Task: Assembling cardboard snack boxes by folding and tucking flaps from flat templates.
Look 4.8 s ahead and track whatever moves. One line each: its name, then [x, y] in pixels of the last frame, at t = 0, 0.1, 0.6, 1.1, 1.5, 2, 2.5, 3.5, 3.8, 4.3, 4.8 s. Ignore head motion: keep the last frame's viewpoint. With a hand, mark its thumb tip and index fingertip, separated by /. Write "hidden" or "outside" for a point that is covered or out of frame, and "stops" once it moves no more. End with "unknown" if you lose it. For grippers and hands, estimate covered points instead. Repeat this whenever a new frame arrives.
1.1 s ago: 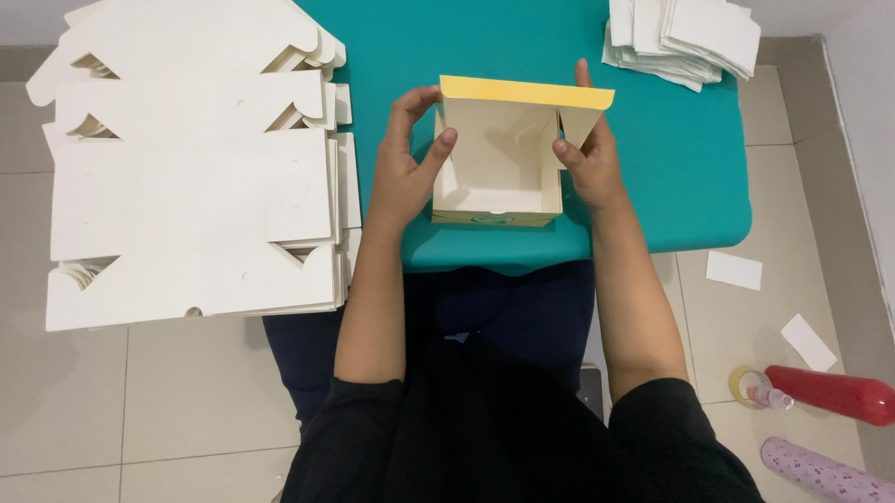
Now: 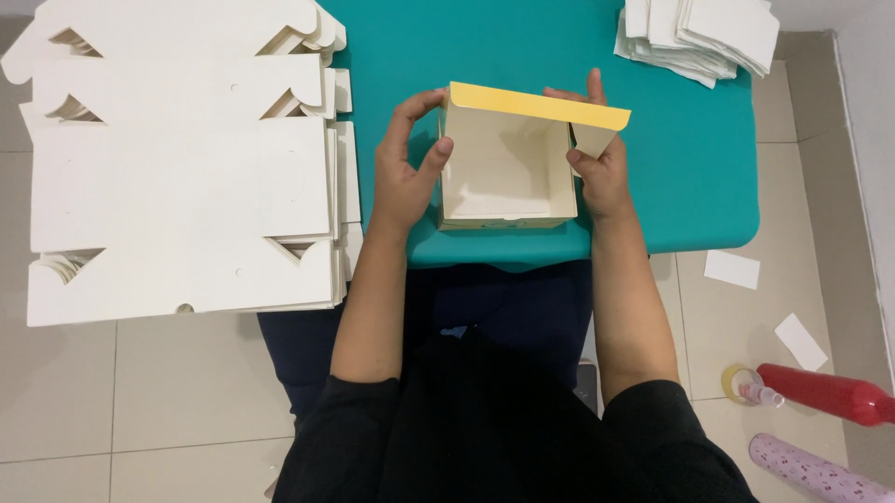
yellow and white snack box: [512, 158] [512, 159] [511, 164] [508, 137] [510, 137] [507, 120] [508, 120] [509, 117] [508, 118] [507, 118] [563, 52]
left hand: [454, 138]/[442, 97] [453, 140]/[442, 97] [452, 146]/[440, 102] [434, 159]/[448, 106] [461, 166]/[457, 120] [460, 164]/[457, 122] [460, 162]/[457, 120] [457, 161]/[459, 122] [452, 166]/[456, 103] [447, 151]/[421, 108] [536, 135]/[498, 84]
right hand: [562, 155]/[590, 73] [561, 155]/[589, 74] [556, 158]/[587, 76] [539, 144]/[554, 103] [577, 194]/[567, 104] [559, 174]/[564, 107] [545, 161]/[553, 110] [569, 158]/[577, 85] [567, 168]/[573, 86] [535, 166]/[572, 83] [604, 134]/[642, 84]

